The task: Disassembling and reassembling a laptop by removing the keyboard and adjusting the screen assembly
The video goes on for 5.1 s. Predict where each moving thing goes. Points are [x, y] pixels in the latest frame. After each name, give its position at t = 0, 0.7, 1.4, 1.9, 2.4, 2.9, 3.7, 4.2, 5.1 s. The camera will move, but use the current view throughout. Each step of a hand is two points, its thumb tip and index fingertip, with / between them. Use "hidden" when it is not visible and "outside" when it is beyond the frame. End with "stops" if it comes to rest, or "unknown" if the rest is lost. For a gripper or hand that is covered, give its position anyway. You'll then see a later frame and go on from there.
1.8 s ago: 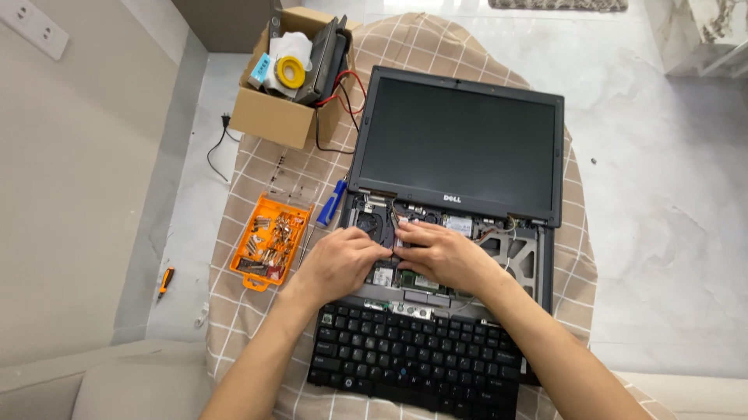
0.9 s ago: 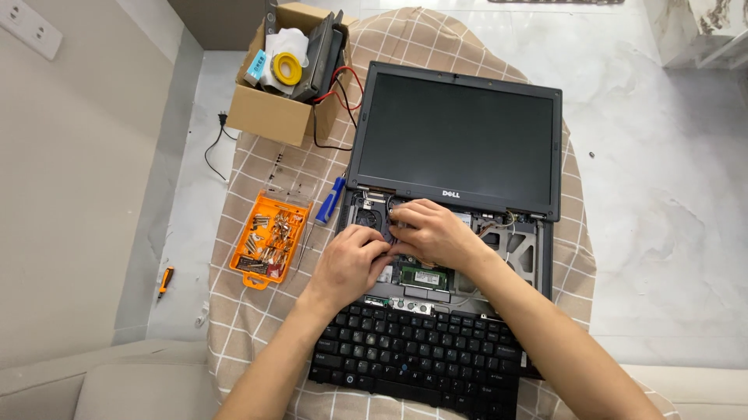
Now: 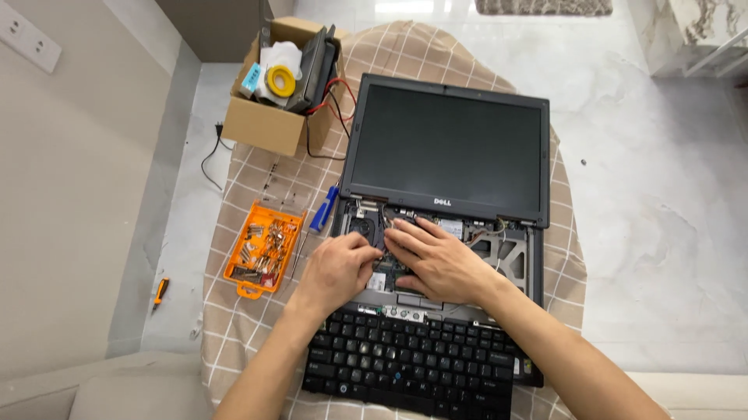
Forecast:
left hand: [369, 263]/[376, 259] [362, 258]/[369, 260] [368, 264]/[372, 262] [363, 264]/[364, 267] [368, 279]/[369, 273] [367, 277]/[371, 272] [362, 275]/[365, 279] [367, 270]/[362, 249] [394, 276]/[400, 279]
right hand: [394, 285]/[385, 246] [393, 292]/[382, 252] [388, 299]/[382, 255] [385, 289]/[385, 255] [390, 290]/[385, 247] [382, 261]/[390, 246] [374, 263]/[382, 251] [374, 263]/[382, 254] [494, 283]/[499, 280]

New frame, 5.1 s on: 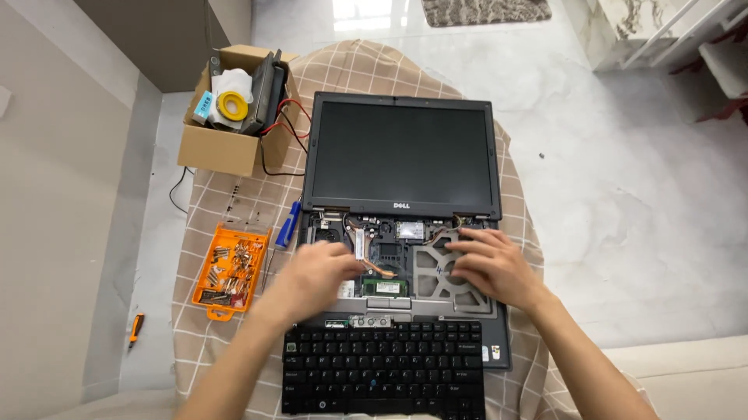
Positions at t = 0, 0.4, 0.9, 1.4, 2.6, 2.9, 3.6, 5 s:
black laptop keyboard: [383, 371] [383, 371] [383, 371] [383, 371] [386, 325] [389, 268] [312, 211] [350, 343]
left hand: [354, 277]/[361, 279] [402, 288]/[406, 290] [408, 288]/[409, 286] [409, 301]/[413, 287] [299, 320]/[274, 284] [315, 256]/[295, 229] [201, 246]/[196, 234] [274, 297]/[271, 278]
right hand: [451, 274]/[456, 272] [446, 276]/[451, 275] [448, 310]/[442, 276] [422, 332]/[435, 277] [498, 301]/[502, 288] [484, 244]/[491, 234] [449, 261]/[437, 259] [416, 236]/[418, 236]

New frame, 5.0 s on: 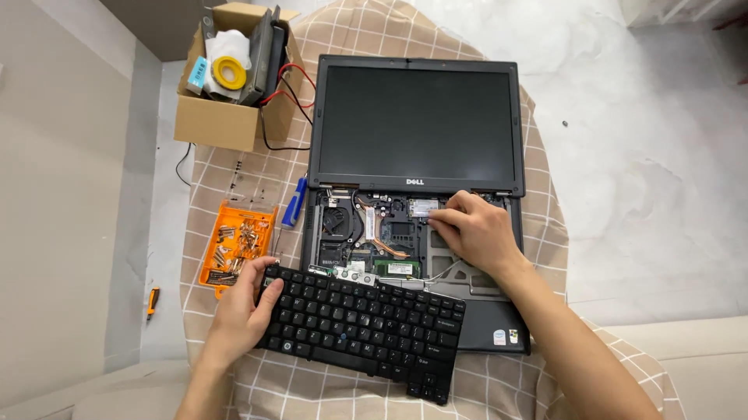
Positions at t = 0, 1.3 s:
left hand: [280, 283]/[276, 262] [416, 229]/[420, 227]
right hand: [430, 217]/[432, 217] [430, 237]/[433, 223]

